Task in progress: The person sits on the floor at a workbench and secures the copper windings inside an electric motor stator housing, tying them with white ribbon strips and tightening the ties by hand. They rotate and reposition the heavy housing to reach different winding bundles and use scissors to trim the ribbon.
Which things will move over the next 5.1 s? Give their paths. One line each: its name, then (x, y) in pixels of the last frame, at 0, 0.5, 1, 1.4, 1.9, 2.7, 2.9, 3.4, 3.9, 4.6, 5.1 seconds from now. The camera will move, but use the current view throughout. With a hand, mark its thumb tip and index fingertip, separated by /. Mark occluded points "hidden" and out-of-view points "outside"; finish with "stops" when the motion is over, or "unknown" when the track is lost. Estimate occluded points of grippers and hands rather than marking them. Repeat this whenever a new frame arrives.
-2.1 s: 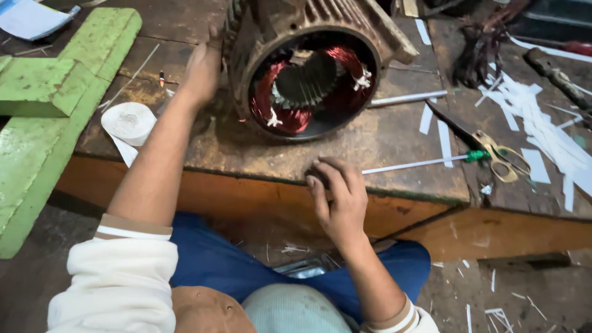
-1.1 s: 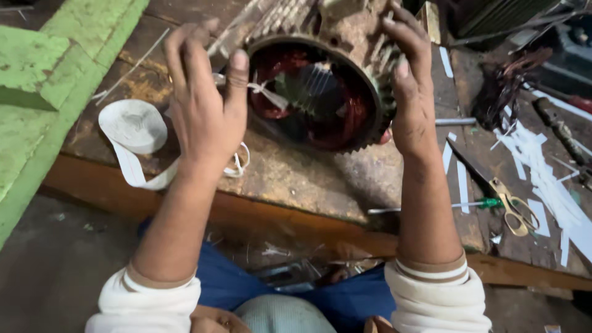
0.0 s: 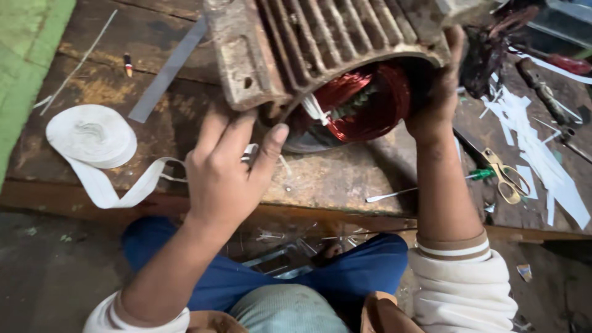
finned motor stator housing with copper windings: (333, 60) (326, 63) (327, 73) stops
white ribbon trailing from a roll: (130, 200) (193, 211) (203, 211) (214, 211) (216, 226) (213, 220) (223, 264) (238, 235) (239, 226) (213, 228) (203, 218)
long green-handled screwdriver: (412, 190) (412, 190) (412, 190) (412, 190) (412, 190) (412, 190) (412, 190) (412, 190) (412, 190) (412, 190) (425, 187)
left hand: (282, 129)/(260, 106) (351, 148)/(352, 130) (359, 138)/(355, 128) (350, 133)/(357, 116) (357, 207)/(361, 169) (199, 218)/(182, 222) (322, 279)/(331, 246) (297, 280)/(297, 257) (331, 286)/(331, 276) (359, 114)/(358, 109) (354, 109)/(351, 101)
right hand: (458, 64)/(452, 21) (395, 94)/(444, 45) (410, 121)/(398, 109) (391, 134)/(390, 113) (357, 214)/(347, 212) (364, 267)/(355, 268) (332, 288)/(332, 281) (352, 273)/(354, 266) (359, 286)/(362, 281) (420, 192)/(416, 176) (417, 192)/(420, 183)

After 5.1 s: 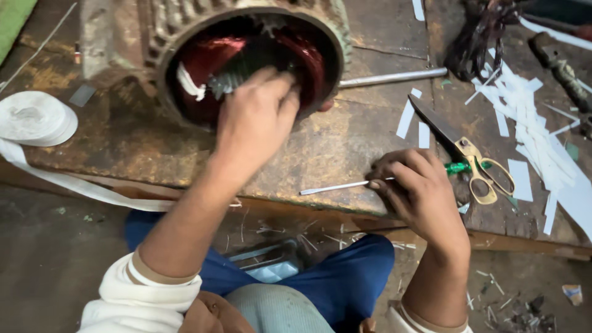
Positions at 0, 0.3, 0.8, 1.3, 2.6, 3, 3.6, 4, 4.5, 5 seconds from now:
white ribbon trailing from a roll: (106, 196) (106, 191) (93, 192) (90, 194) (84, 196) (85, 199) (98, 200) (118, 203) (131, 204) (108, 202)
long green-handled screwdriver: (384, 179) (394, 174) (406, 153) (463, 187) (457, 155) (474, 182) (483, 164) (483, 203) (448, 201) (454, 187)
left hand: (293, 90)/(293, 82) (291, 91)/(287, 92) (294, 86)/(286, 91) (291, 91)/(283, 89) (289, 92)/(286, 77) (290, 94)/(286, 92) (285, 94)/(282, 72) (284, 87)/(284, 80) (282, 91)/(280, 84) (284, 87)/(275, 88)
right hand: (374, 184)/(376, 175) (388, 178)/(389, 168) (391, 153)/(381, 138) (382, 149)/(368, 122) (374, 140)/(367, 131) (385, 145)/(373, 121) (390, 153)/(381, 140) (406, 167)/(398, 142) (392, 172)/(388, 150) (386, 152)/(380, 127)

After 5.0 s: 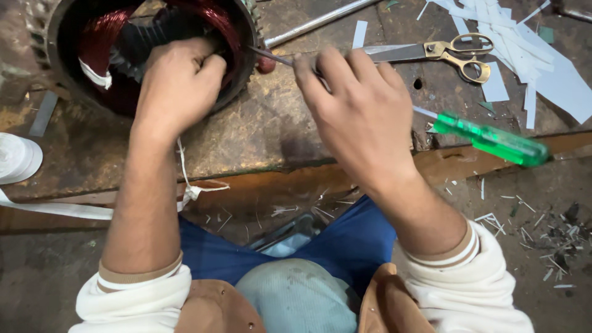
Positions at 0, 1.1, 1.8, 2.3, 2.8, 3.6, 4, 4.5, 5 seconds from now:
white ribbon trailing from a roll: (79, 212) (54, 212) (53, 219) (82, 214) (256, 132) (251, 143) (256, 135) (43, 211) (73, 201)
long green-handled screwdriver: (407, 105) (358, 80) (361, 85) stops
left hand: (216, 57)/(211, 60) (223, 49)/(224, 52) (218, 111)/(224, 100) (224, 133)/(225, 114) unknown
right hand: (325, 89)/(310, 64) (316, 94)/(305, 83) (271, 132)/(270, 123) (272, 144)/(270, 135) (273, 144)/(274, 119) (270, 147)/(273, 137) (281, 140)/(280, 126) (282, 115)/(278, 109) (276, 115)/(273, 108)

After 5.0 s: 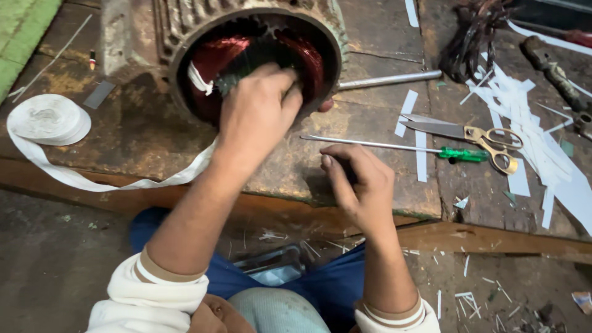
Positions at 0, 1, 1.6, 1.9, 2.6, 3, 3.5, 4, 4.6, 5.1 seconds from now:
white ribbon trailing from a roll: (120, 187) (131, 187) (106, 189) (94, 190) (91, 192) (92, 190) (96, 188) (123, 193) (140, 191) (107, 190)
left hand: (298, 86)/(296, 80) (296, 90)/(286, 91) (294, 88)/(286, 93) (293, 91)/(290, 93) (296, 92)/(298, 82) (295, 93)/(300, 85) (295, 88)/(293, 89) (291, 91)/(288, 85) (289, 87)/(284, 81) (289, 84)/(281, 92)
right hand: (329, 158)/(329, 152) (326, 156)/(334, 143) (328, 105)/(328, 84) (328, 100)/(324, 89) (325, 94)/(325, 82) (325, 126)/(330, 97) (323, 119)/(328, 100) (346, 135)/(351, 124) (342, 141)/(348, 133) (332, 128)/(339, 112)

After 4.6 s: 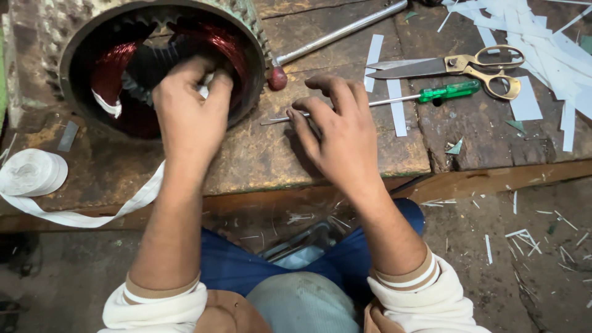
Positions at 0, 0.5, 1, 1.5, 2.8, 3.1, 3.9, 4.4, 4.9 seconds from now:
white ribbon trailing from a roll: (97, 222) (77, 227) (84, 228) (76, 235) (86, 226) (118, 206) (143, 170) (115, 180) (117, 180)
left hand: (222, 74)/(218, 68) (225, 70)/(225, 80) (233, 61)/(237, 74) (223, 85)/(216, 83) (211, 106)/(197, 92) (207, 120)/(189, 86) (205, 93)/(202, 106) (227, 127)/(222, 118) (234, 133)/(230, 125)
right hand: (296, 115)/(299, 105) (279, 105)/(277, 86) (263, 80)/(261, 70) (270, 99)/(270, 73) (243, 121)/(252, 111) (258, 147)/(270, 143) (311, 135)/(309, 120) (258, 93)/(236, 79) (259, 156)/(250, 148)

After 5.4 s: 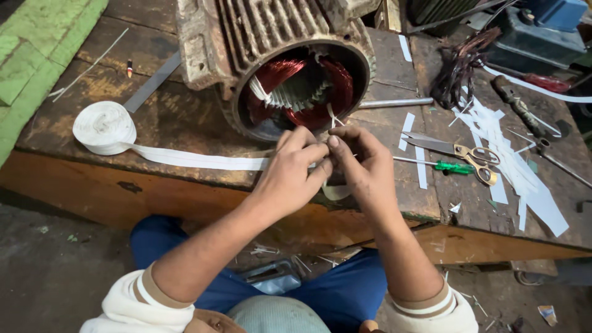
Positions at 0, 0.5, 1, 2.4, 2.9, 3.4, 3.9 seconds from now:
white ribbon trailing from a roll: (213, 162) (223, 158) (218, 161) (210, 156) (226, 159) (216, 154) (204, 152)
brass-handled scissors: (461, 152) (461, 152) (461, 152) (461, 152) (466, 159) (484, 162) (406, 156)
left hand: (329, 166)/(325, 156) (334, 145)/(333, 141) (325, 152)/(322, 137) (292, 157)/(305, 138) (311, 161)/(310, 147) (340, 133)/(344, 127) (318, 147)/(311, 144)
right hand: (337, 145)/(335, 135) (362, 154)/(357, 144) (335, 140)/(340, 128) (389, 100)/(386, 119) (496, 181)/(497, 161) (499, 189)/(510, 183) (409, 171)/(433, 159)

